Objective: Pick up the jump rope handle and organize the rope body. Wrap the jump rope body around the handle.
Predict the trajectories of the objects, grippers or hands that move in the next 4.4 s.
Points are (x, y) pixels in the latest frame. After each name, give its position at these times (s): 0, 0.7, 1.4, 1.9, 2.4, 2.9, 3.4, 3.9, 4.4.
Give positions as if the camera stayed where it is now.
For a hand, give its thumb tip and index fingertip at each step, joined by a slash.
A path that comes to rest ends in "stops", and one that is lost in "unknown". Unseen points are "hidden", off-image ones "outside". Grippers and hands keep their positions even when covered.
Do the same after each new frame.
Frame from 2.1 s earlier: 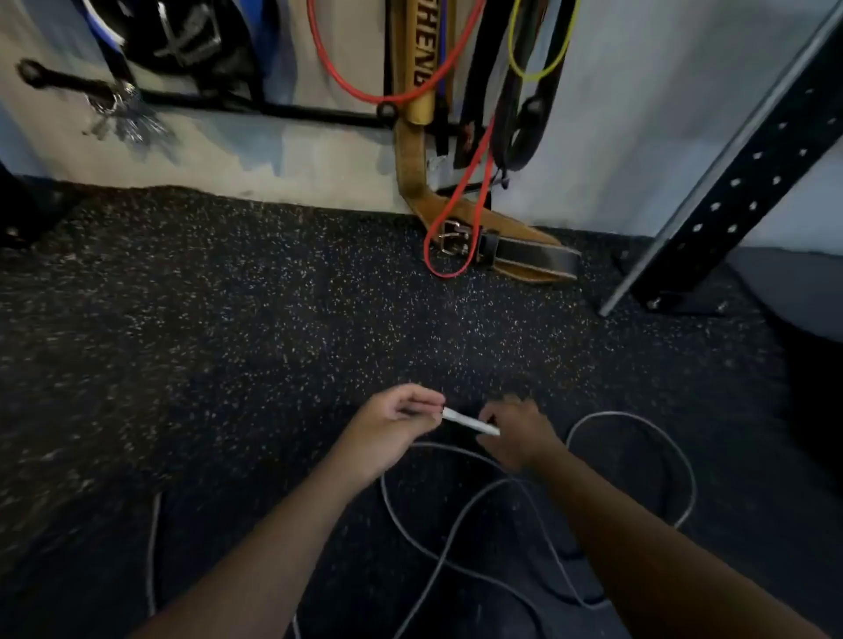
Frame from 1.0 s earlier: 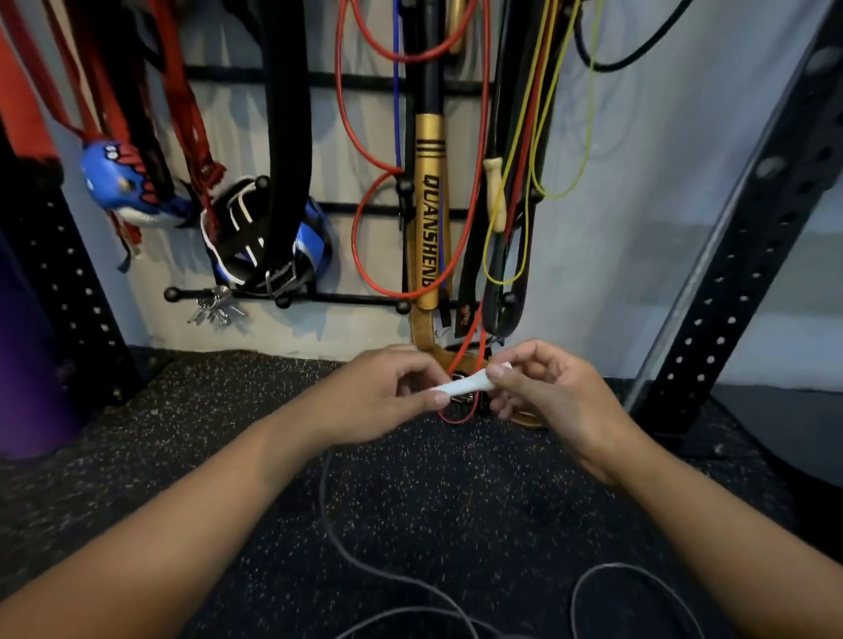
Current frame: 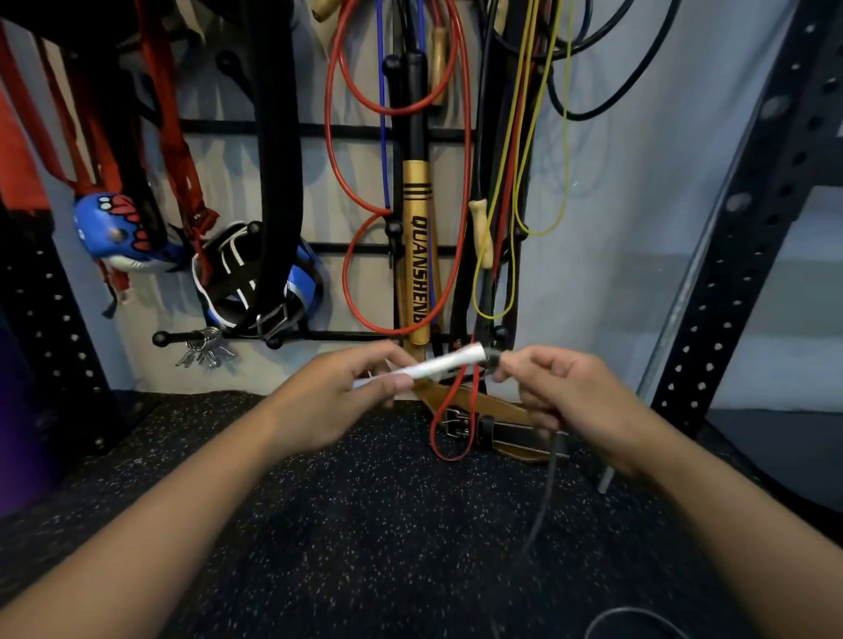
gray jump rope with white handle: (424, 370) (406, 338) (403, 434) (417, 406) (410, 336) (436, 319) (453, 357) (338, 318) (382, 328)
left hand: (402, 371)/(417, 371) (418, 335)/(390, 306) (463, 387)/(466, 403) (435, 340)/(457, 355) (364, 300)/(394, 302) (410, 342)/(399, 309) (489, 346)/(492, 375) (341, 241)/(369, 277) (349, 286)/(352, 284)
right hand: (512, 358)/(501, 390) (457, 378)/(446, 395) (469, 371)/(473, 369) (514, 342)/(496, 371) (453, 360)/(427, 387) (503, 309)/(500, 351) (469, 360)/(471, 384) (546, 318)/(579, 365) (413, 370)/(418, 337)

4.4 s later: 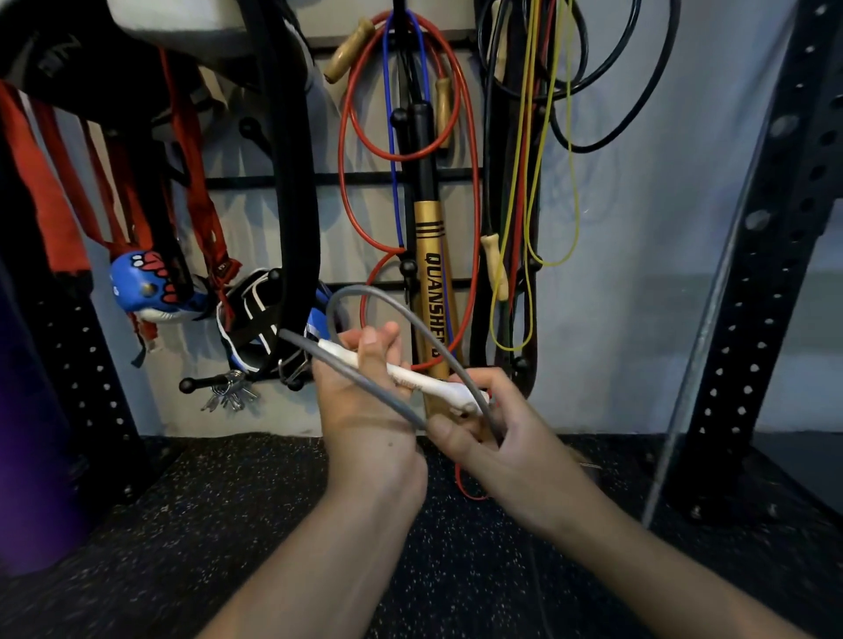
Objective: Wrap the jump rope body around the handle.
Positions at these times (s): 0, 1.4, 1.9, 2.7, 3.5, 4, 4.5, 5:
gray jump rope with white handle: (402, 377) (475, 462) (457, 483) (411, 440) (466, 357) (461, 475) (503, 425) (433, 400)
left hand: (367, 335)/(371, 333) (509, 400)/(481, 349) (497, 393)/(487, 428) (446, 340)/(470, 389) (431, 349)/(414, 329) (524, 458)/(526, 409) (513, 432)/(513, 452) (407, 328)/(437, 327)
right hand: (436, 424)/(439, 385) (497, 397)/(508, 420) (469, 430)/(484, 395) (510, 386)/(507, 400) (524, 346)/(511, 386) (479, 422)/(500, 460) (520, 391)/(524, 436) (551, 371)/(512, 425)

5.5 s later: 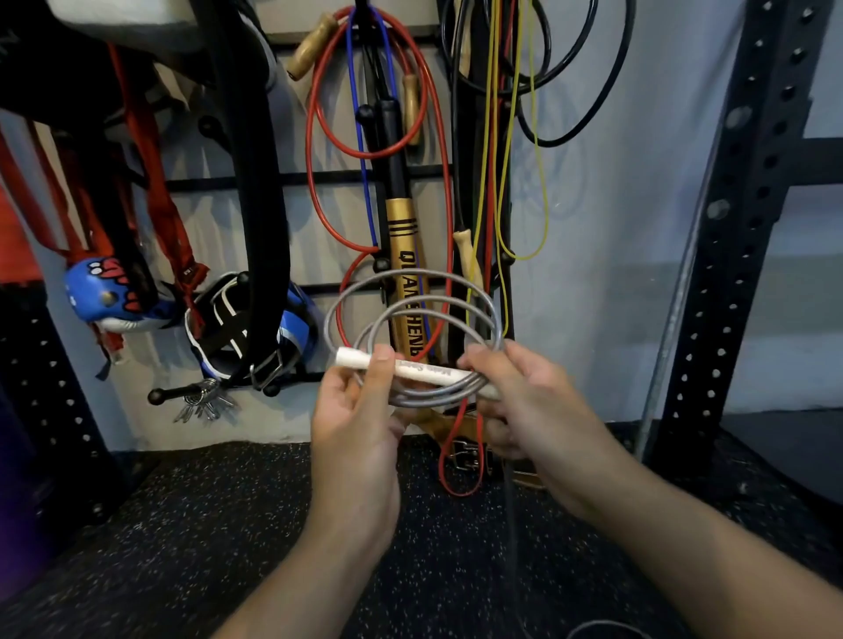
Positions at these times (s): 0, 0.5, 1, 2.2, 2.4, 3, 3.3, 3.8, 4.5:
gray jump rope with white handle: (419, 373) (467, 453) (458, 503) (405, 374) (420, 382) (459, 455) (427, 441) (382, 373) (454, 428)
left hand: (387, 350)/(398, 349) (440, 403)/(422, 311) (491, 454)/(480, 422) (384, 326)/(349, 320) (407, 365)/(380, 339) (501, 486)/(501, 468) (459, 448)/(453, 448) (343, 306)/(368, 331) (413, 403)/(400, 322)
right hand: (465, 348)/(456, 374) (487, 400)/(498, 410) (434, 395)/(455, 387) (438, 380)/(424, 407) (449, 379)/(464, 420) (449, 404)/(470, 411) (547, 342)/(603, 410) (407, 376)/(420, 342) (481, 382)/(493, 397)

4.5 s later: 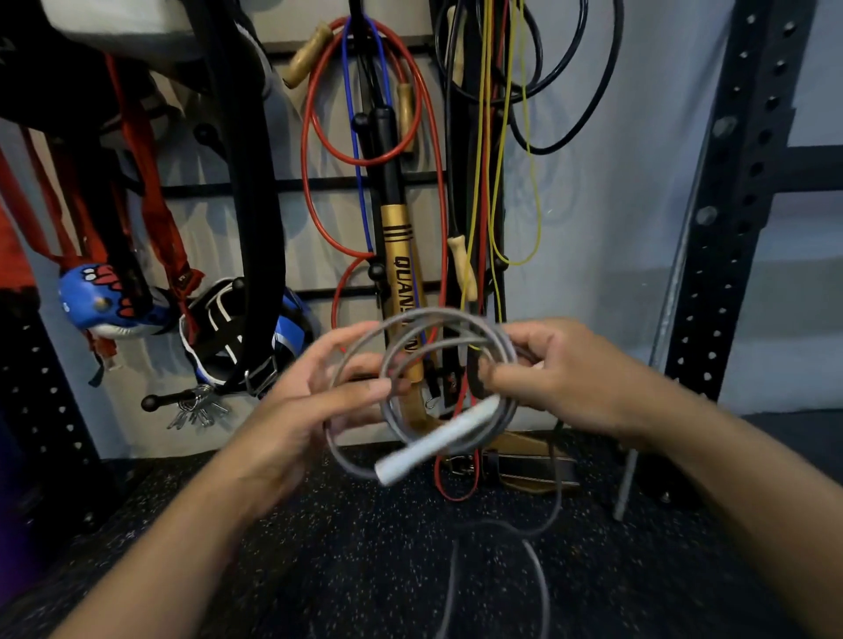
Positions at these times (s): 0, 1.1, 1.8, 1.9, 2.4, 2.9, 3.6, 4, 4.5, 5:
gray jump rope with white handle: (448, 432) (404, 377) (376, 336) (386, 341) (401, 432) (365, 440) (397, 391) (436, 458) (456, 516) (445, 469)
left hand: (406, 407)/(394, 327) (405, 349)/(385, 319) (351, 335)/(351, 323) (357, 347)/(336, 316) (459, 453)/(462, 416) (407, 342)/(404, 383) (381, 329)/(389, 348) (420, 427)/(418, 329) (483, 500)/(473, 433) (474, 446)/(479, 408)
right hand: (474, 386)/(486, 401) (517, 280)/(492, 378) (421, 335)/(419, 359) (427, 335)/(426, 356) (416, 441)/(427, 461) (480, 344)/(503, 398) (428, 369)/(426, 384) (449, 425)/(462, 437) (437, 450)/(436, 420) (432, 407)/(438, 366)

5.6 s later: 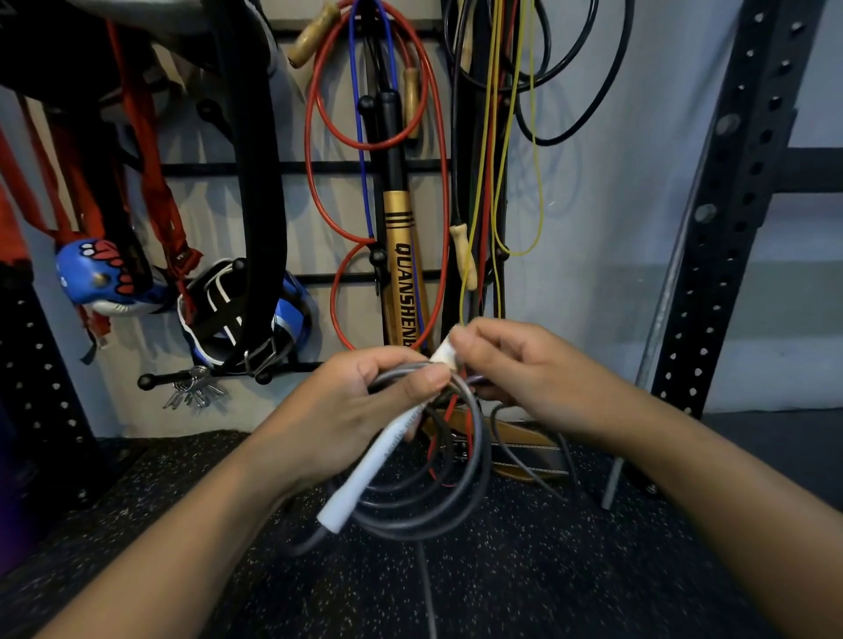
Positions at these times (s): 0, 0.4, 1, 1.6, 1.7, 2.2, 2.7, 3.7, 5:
gray jump rope with white handle: (391, 435) (364, 394) (382, 406) (336, 373) (343, 363) (370, 336) (438, 382) (344, 379) (410, 395)
left hand: (442, 371)/(451, 391) (400, 328)/(425, 349) (425, 344)/(440, 360) (360, 312)/(371, 318) (351, 302)/(369, 311) (330, 291)/(348, 296) (418, 390)/(379, 273) (367, 307)/(389, 341) (386, 368)/(380, 285)
right hand: (454, 342)/(449, 372) (461, 374)/(465, 381) (443, 351)/(463, 379) (523, 378)/(502, 391) (496, 356)/(483, 360) (397, 345)/(397, 370) (457, 368)/(475, 391) (519, 405)/(490, 407) (438, 387)/(457, 401)

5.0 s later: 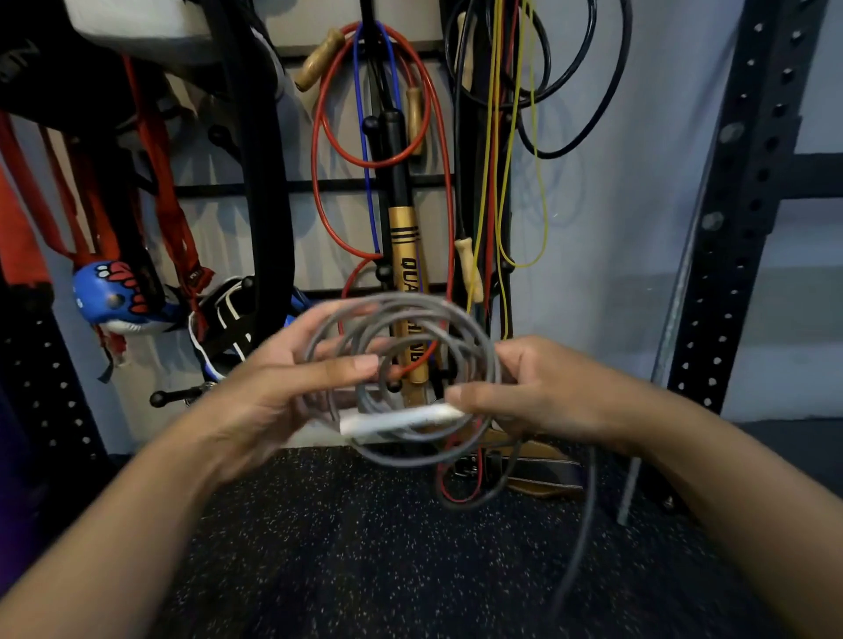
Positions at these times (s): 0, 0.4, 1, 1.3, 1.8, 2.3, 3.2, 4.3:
gray jump rope with white handle: (415, 415) (414, 493) (392, 470) (404, 442) (417, 427) (384, 369) (351, 306) (399, 446)
left hand: (391, 390)/(385, 305) (436, 489)/(455, 410) (396, 403)/(406, 372) (391, 363)/(393, 343) (436, 410)/(431, 366) (408, 341)/(404, 318) (315, 271)/(326, 306) (440, 448)/(440, 394)
right hand: (444, 406)/(463, 420) (421, 443)/(425, 441) (426, 380)/(472, 399) (411, 420)/(452, 402) (415, 353)/(409, 279) (406, 360)/(411, 349) (395, 381)/(419, 341) (409, 412)/(406, 404)

